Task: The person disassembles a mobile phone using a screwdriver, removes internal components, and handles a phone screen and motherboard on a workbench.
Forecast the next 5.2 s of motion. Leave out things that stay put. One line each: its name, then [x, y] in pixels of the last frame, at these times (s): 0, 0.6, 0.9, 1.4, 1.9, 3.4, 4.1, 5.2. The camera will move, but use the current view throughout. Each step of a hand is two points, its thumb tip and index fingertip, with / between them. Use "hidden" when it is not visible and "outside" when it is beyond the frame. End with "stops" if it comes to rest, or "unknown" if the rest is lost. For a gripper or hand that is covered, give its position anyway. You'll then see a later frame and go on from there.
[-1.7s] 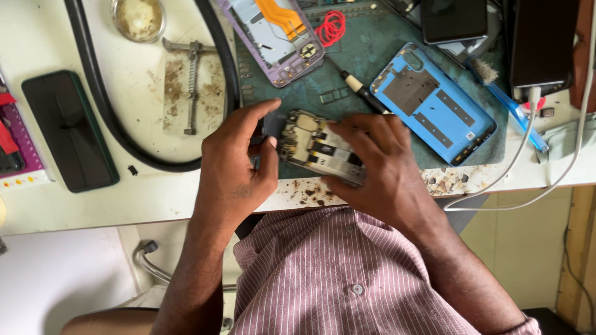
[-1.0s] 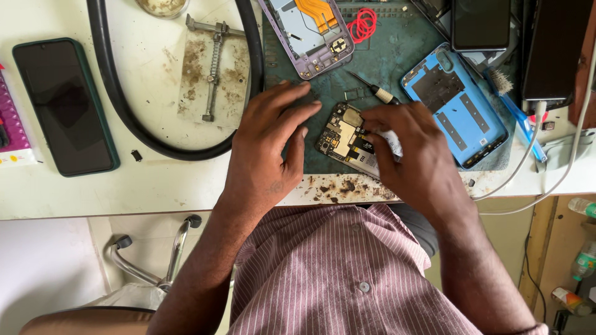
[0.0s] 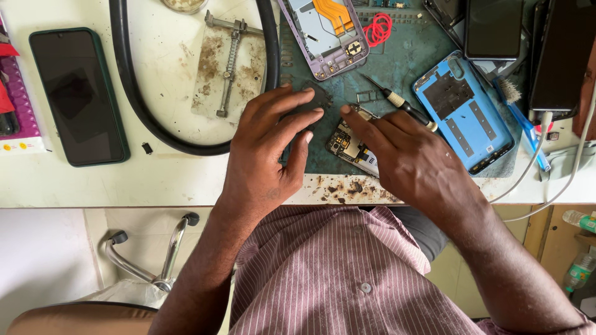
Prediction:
opened phone with exposed battery and motherboard: [369, 153] [369, 153] [369, 153] [393, 144] [374, 154] [379, 167] stops
left hand: [306, 133]/[317, 112] [309, 139]/[319, 118] [309, 140]/[317, 119] [342, 144]/[316, 91] [366, 164]/[361, 173] [375, 170]/[366, 177] [374, 177]/[372, 173] [378, 176]/[373, 169]
right hand: [390, 143]/[351, 106] [379, 141]/[324, 126] [379, 168]/[402, 91] [373, 174]/[421, 93] [382, 154]/[404, 116] [408, 148]/[404, 134] [392, 162]/[399, 133] [392, 158]/[395, 139]

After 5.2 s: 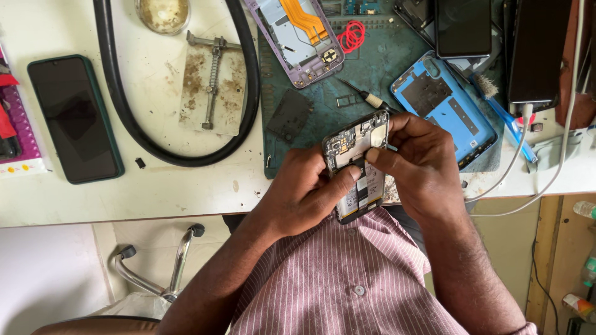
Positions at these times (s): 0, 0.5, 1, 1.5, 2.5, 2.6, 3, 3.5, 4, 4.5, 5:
opened phone with exposed battery and motherboard: [358, 167] [357, 154] [368, 159] [371, 164] [363, 167] [358, 165] [355, 161] [355, 165] [360, 145] [385, 150] [383, 153]
left hand: [356, 172]/[354, 166] [353, 175]/[352, 156] [366, 188]/[372, 131] [368, 188]/[380, 136] [359, 192]/[363, 171] [354, 189]/[356, 166] [350, 188]/[353, 168] [353, 176]/[351, 183] [334, 166]/[330, 131] [347, 162]/[346, 108] [344, 162]/[343, 121]
right hand: [371, 154]/[372, 136] [368, 155]/[402, 118] [377, 166]/[423, 120] [377, 171]/[414, 148] [405, 209]/[432, 206] [403, 208]/[433, 211] [397, 210]/[432, 206] [408, 174]/[425, 139] [392, 170]/[418, 131] [411, 164]/[441, 139] [409, 166]/[440, 142]

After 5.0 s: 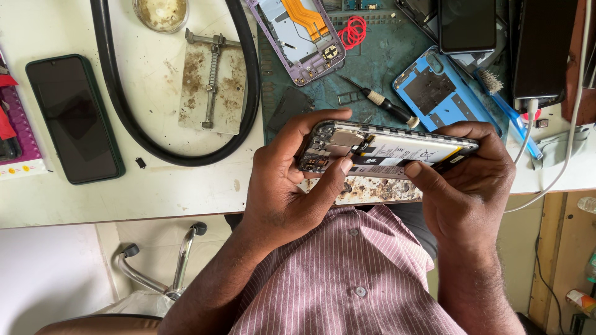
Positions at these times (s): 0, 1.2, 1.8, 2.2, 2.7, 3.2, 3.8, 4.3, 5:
opened phone with exposed battery and motherboard: [385, 152] [377, 150] [362, 153] [347, 154] [346, 159] [357, 147] [368, 143] [369, 151] [367, 158]
left hand: [345, 162]/[343, 120] [339, 155]/[331, 125] [333, 152]/[328, 130] [346, 158]/[346, 129] [355, 164]/[354, 127] [365, 158]/[365, 117] [367, 157]/[372, 114] [346, 150]/[336, 95] [326, 127]/[333, 95]
right hand: [411, 165]/[443, 140] [400, 164]/[431, 144] [391, 170]/[418, 136] [362, 161]/[374, 150] [370, 156]/[370, 147] [380, 151]/[379, 141] [394, 147]/[393, 138] [408, 154]/[417, 122] [408, 158]/[413, 132]

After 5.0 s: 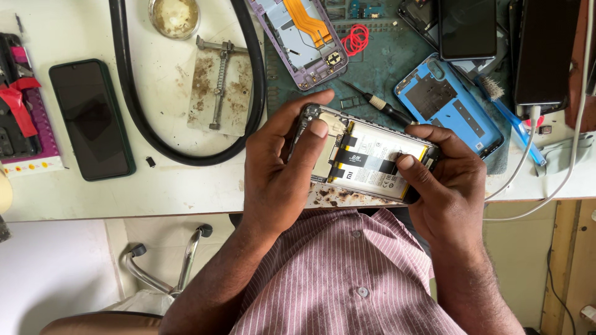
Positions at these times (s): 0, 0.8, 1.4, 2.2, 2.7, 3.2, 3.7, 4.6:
opened phone with exposed battery and motherboard: [363, 156] [365, 155] [367, 156] [360, 159] [363, 156] [268, 91] [359, 154] [368, 151]
left hand: [322, 125]/[329, 96] [336, 134]/[334, 108] [337, 156]/[333, 109] [327, 155]/[327, 120] [336, 148]/[330, 107] [236, 102]/[194, 62] [346, 148]/[333, 106] [326, 173]/[341, 121]
right hand: [404, 157]/[410, 132] [405, 158]/[415, 133] [409, 162]/[427, 137] [400, 171]/[418, 149] [401, 162]/[415, 136] [461, 130]/[471, 118] [368, 183]/[381, 137] [370, 181]/[380, 141]

